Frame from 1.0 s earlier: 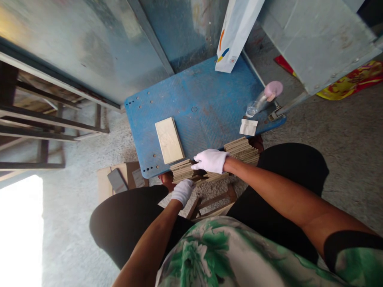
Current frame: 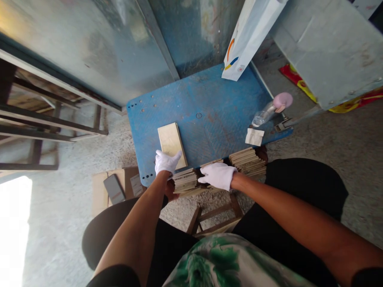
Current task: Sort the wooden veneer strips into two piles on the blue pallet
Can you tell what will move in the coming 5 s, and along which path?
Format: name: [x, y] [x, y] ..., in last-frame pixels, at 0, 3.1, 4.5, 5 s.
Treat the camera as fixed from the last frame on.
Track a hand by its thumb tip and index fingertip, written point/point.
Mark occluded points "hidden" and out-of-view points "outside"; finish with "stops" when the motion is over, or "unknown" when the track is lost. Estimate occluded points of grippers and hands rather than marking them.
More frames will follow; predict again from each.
light wooden veneer strip: [171, 144] [193, 214] [194, 194] hidden
left hand: [179, 155]/[162, 154] [179, 221]/[179, 219] [192, 196]/[192, 199] unknown
right hand: [199, 180]/[205, 178] [201, 186]/[203, 180] [198, 175]/[199, 170] [197, 173]/[200, 170]

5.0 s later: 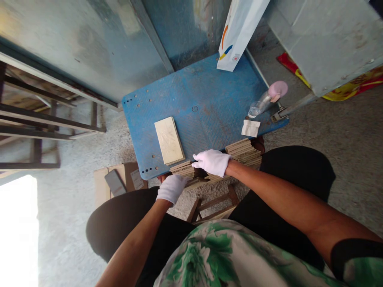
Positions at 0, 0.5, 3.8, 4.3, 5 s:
light wooden veneer strip: [169, 140] [169, 140] [192, 208] hidden hidden
right hand: [192, 165]/[195, 162] [195, 167]/[195, 165] [190, 179]/[191, 167] [189, 178]/[190, 166] [188, 171]/[191, 164]

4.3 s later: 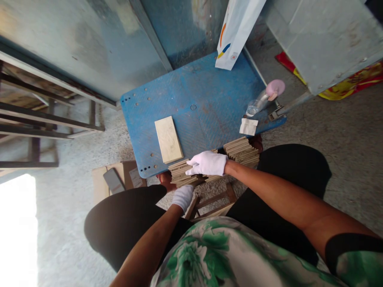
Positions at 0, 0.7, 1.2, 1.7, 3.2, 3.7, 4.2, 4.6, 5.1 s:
light wooden veneer strip: [168, 140] [168, 140] [168, 140] [168, 139] [181, 155] [168, 184] [183, 196] [191, 203] [192, 204]
right hand: [187, 175]/[188, 165] [186, 169]/[189, 162] [187, 170]/[189, 164] [187, 171]/[189, 166] [188, 167]/[197, 166] [191, 191]/[193, 188] [193, 179]/[193, 169] [190, 177]/[194, 171] [190, 176]/[194, 169]

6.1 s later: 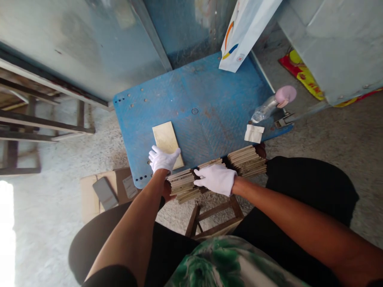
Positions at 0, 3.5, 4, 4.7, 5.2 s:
light wooden veneer strip: [167, 143] hidden [193, 219] hidden hidden
right hand: [196, 184]/[196, 177] [198, 196]/[201, 185] [197, 193]/[200, 184] [196, 189]/[196, 179] [195, 190]/[195, 181]

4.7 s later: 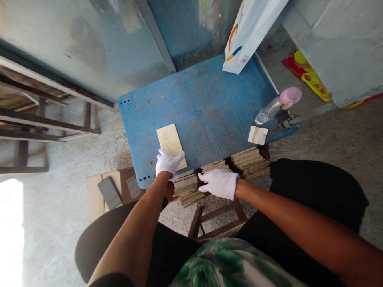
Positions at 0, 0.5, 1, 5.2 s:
light wooden veneer strip: [171, 145] [171, 145] [171, 145] [195, 224]
left hand: [182, 155]/[163, 152] [188, 150]/[161, 149] [186, 151]/[159, 149] [203, 214]/[202, 216]
right hand: [200, 190]/[199, 180] [198, 191]/[198, 182] [198, 190]/[198, 180] [203, 200]/[199, 183]

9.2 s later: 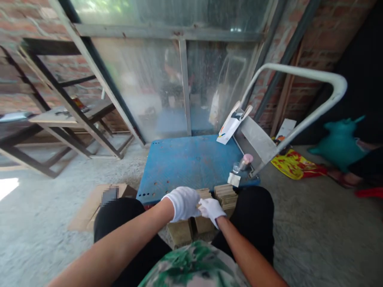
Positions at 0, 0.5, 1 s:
light wooden veneer strip: [199, 206] [201, 215] [201, 216]
right hand: [195, 203]/[195, 203] [196, 208]/[199, 215] [200, 210]/[201, 216]

